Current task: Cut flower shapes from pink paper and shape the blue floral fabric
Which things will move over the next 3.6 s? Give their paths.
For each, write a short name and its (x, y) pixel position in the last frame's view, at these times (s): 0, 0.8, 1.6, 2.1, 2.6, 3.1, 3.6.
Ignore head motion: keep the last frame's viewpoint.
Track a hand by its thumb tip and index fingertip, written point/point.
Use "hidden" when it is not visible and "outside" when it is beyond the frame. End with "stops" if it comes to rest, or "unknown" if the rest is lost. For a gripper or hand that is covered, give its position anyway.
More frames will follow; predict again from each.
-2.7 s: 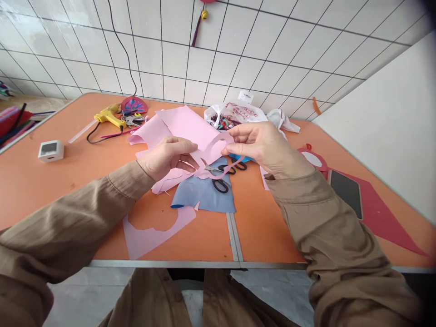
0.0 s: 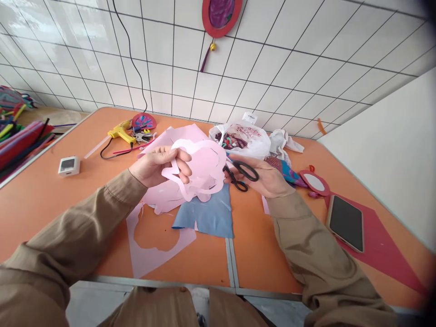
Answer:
pink paper flower-outline cutout: (198, 171) (201, 182) (214, 207) (215, 212) (215, 210) (218, 210) (214, 210)
large black-handled scissors: (230, 165) (269, 150) (248, 154) (248, 163) (239, 178) (238, 183) (225, 187)
left hand: (181, 151)/(187, 161) (197, 165)/(201, 175) (212, 192)/(211, 203) (217, 199)/(214, 208) (221, 199)/(217, 207) (222, 197)/(220, 204) (219, 196)/(211, 203)
right hand: (241, 169)/(228, 159) (264, 153)/(234, 144) (251, 181)/(239, 158) (248, 180)/(239, 163) (229, 201)/(231, 180) (226, 201)/(228, 184) (220, 205)/(220, 190)

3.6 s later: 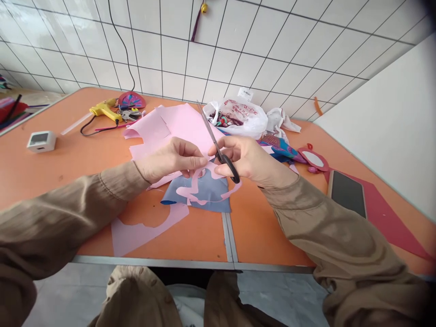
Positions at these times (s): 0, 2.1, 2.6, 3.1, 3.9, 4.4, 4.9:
pink paper flower-outline cutout: (206, 179) (194, 151) (194, 154) (193, 152) stops
large black-handled scissors: (218, 151) (213, 173) (208, 171) (206, 172) stops
left hand: (212, 162)/(203, 172) (188, 160)/(175, 132) (191, 162)/(178, 137) (192, 161)/(177, 137) (194, 158)/(177, 139) stops
right hand: (213, 174)/(213, 158) (217, 185)/(221, 184) (207, 188)/(209, 185) (210, 188)/(208, 181) (207, 182)/(205, 180) (211, 182)/(205, 177) (210, 179)/(204, 174)

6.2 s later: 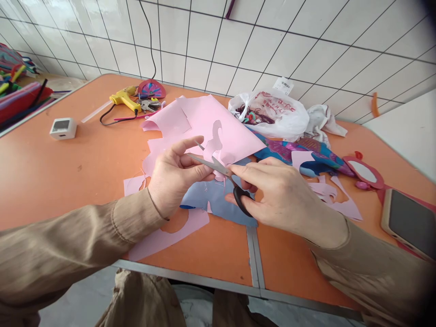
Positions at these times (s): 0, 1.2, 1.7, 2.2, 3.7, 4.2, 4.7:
pink paper flower-outline cutout: (215, 153) (217, 155) (217, 154) (215, 149) (228, 188) (228, 189) (214, 187)
large black-handled scissors: (229, 175) (230, 176) (232, 175) (274, 154) (253, 148) (303, 175) (273, 163)
left hand: (224, 166)/(205, 141) (226, 165)/(211, 141) (224, 167)/(211, 146) (213, 165)/(207, 161) (230, 171)/(211, 180) (225, 171)/(208, 181) (223, 169)/(211, 177)
right hand: (235, 185)/(228, 175) (238, 186)/(232, 183) (237, 188)/(232, 183) (258, 168)/(256, 157) (234, 176)/(231, 157) (328, 215)/(263, 179) unknown

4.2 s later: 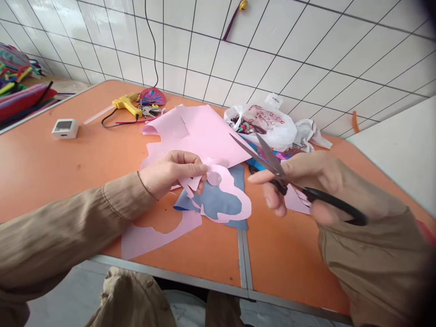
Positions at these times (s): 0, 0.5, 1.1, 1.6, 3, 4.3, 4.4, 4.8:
pink paper flower-outline cutout: (219, 191) (206, 188) (212, 184) (211, 186) (218, 185) (200, 161) stops
large black-handled scissors: (283, 178) (260, 168) (241, 159) (241, 158) (232, 145) (221, 175) stops
left hand: (217, 173)/(202, 183) (215, 171)/(204, 178) (216, 170)/(207, 175) (210, 136)/(209, 178) (223, 195)/(210, 195) (212, 162)/(205, 164) (213, 164)/(204, 166) (213, 165)/(207, 167)

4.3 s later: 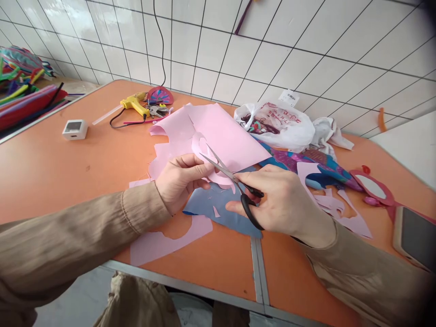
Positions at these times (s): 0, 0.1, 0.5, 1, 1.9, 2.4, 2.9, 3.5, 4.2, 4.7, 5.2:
large black-handled scissors: (233, 178) (234, 178) (234, 179) (234, 179) (233, 179) (234, 180) (234, 181) (235, 181) (237, 182) (238, 183) (240, 185)
left hand: (226, 166)/(217, 167) (227, 168)/(217, 169) (227, 169)/(219, 171) (228, 168)/(220, 172) (227, 169)/(219, 174) (227, 167)/(220, 173) (227, 168)/(218, 174) (225, 170)/(215, 173) (225, 169)/(216, 173) (225, 171)/(215, 173) (223, 169)/(213, 175)
right hand: (224, 199)/(237, 194) (225, 198)/(236, 193) (227, 196)/(240, 196) (225, 194)/(240, 196) (226, 196)/(240, 199) (225, 196)/(243, 200) (225, 196)/(248, 203) (226, 199)/(244, 205) (226, 203)/(242, 206) (225, 205)/(240, 205) (228, 206)/(246, 208)

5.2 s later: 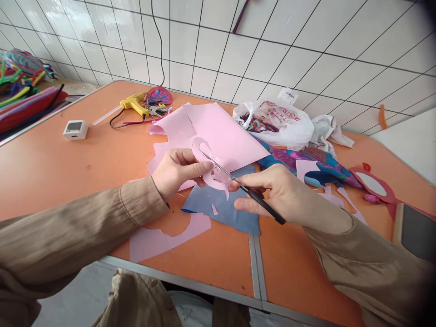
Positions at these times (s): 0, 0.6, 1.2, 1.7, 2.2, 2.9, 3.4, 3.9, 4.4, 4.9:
pink paper flower-outline cutout: (212, 168) (212, 169) (212, 163) (216, 164) (221, 169) (223, 166) (221, 163) (217, 162) stops
large black-handled scissors: (238, 183) (237, 183) (238, 176) (260, 157) (240, 171) (263, 160) (246, 182) (241, 186) (237, 190) (236, 190)
left hand: (221, 166)/(211, 173) (215, 164)/(207, 172) (214, 155)/(208, 165) (220, 162)/(206, 173) (225, 167)/(220, 173) (221, 181)/(214, 161) (218, 175)/(210, 153) (215, 172)/(206, 149) (218, 176)/(209, 151) (218, 181)/(212, 151)
right hand: (226, 204)/(244, 205) (227, 206)/(246, 205) (231, 204)/(236, 193) (232, 182)/(231, 153) (229, 192)/(213, 166) (238, 178)/(232, 154) (242, 198)/(247, 197) unknown

